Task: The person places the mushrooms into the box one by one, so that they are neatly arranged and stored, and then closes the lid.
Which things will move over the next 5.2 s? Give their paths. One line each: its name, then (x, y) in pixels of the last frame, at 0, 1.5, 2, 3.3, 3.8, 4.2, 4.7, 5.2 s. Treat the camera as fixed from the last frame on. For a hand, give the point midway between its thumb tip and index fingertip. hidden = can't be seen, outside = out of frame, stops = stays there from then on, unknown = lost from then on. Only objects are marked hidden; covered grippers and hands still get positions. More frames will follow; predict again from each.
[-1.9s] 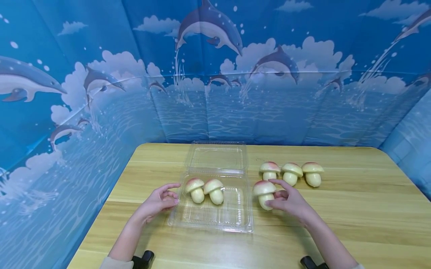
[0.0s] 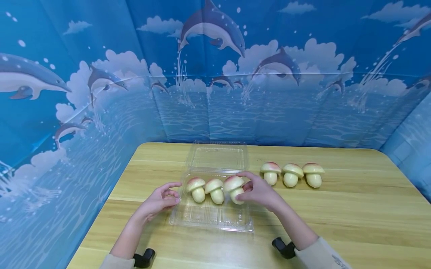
cream toy mushroom with pink cap: (215, 191) (215, 191) (215, 191) (215, 191) (215, 191) (215, 191) (208, 201) (212, 191)
right hand: (242, 187) (238, 187) (238, 187) (238, 187) (236, 191) (235, 189) (216, 207) (219, 197)

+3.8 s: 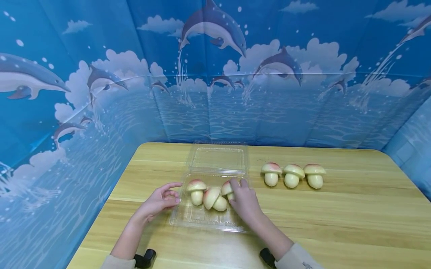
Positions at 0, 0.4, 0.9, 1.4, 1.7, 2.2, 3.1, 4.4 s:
cream toy mushroom with pink cap: (215, 200) (215, 200) (208, 203) (212, 193) (212, 190) (213, 188) (215, 190) (217, 191)
right hand: (236, 192) (236, 190) (216, 208) (219, 198) (220, 194) (218, 192) (224, 189) (290, 184)

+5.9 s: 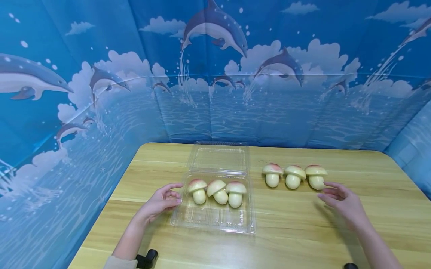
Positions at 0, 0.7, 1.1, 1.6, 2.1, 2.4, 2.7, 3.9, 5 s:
cream toy mushroom with pink cap: (317, 176) (317, 176) (317, 176) (317, 176) (316, 176) (316, 176) (316, 176) (320, 177) (325, 181)
right hand: (326, 188) (331, 185) (331, 181) (329, 179) (328, 177) (328, 177) (327, 177) (332, 178) (338, 183)

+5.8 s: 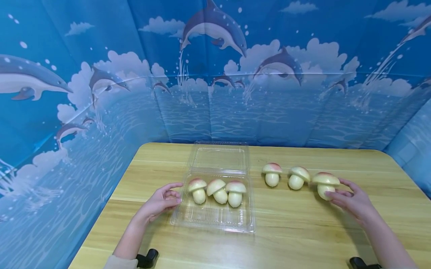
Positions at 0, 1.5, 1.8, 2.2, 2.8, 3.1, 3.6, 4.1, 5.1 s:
cream toy mushroom with pink cap: (326, 184) (307, 183) (301, 184) (295, 183) (278, 187) (267, 190) (246, 194) (224, 201) (198, 207)
right hand: (338, 185) (320, 184) (313, 184) (308, 183) (292, 186) (280, 189) (258, 193) (235, 200) (209, 206)

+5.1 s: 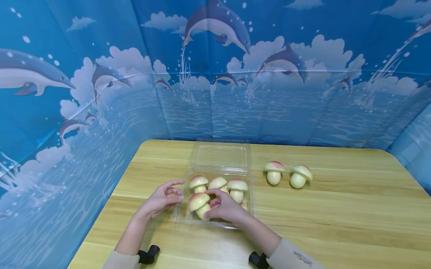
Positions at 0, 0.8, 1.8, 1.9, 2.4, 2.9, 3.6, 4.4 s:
right hand: (211, 204) (205, 206) (205, 206) (205, 206) (205, 207) (206, 206) (211, 205) (223, 207)

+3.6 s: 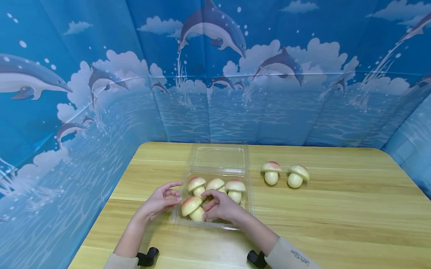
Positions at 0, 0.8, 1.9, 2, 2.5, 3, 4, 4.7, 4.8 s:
right hand: (209, 207) (220, 208) (254, 193) (258, 191) (278, 189) (295, 190) (314, 190) (313, 184) (314, 184)

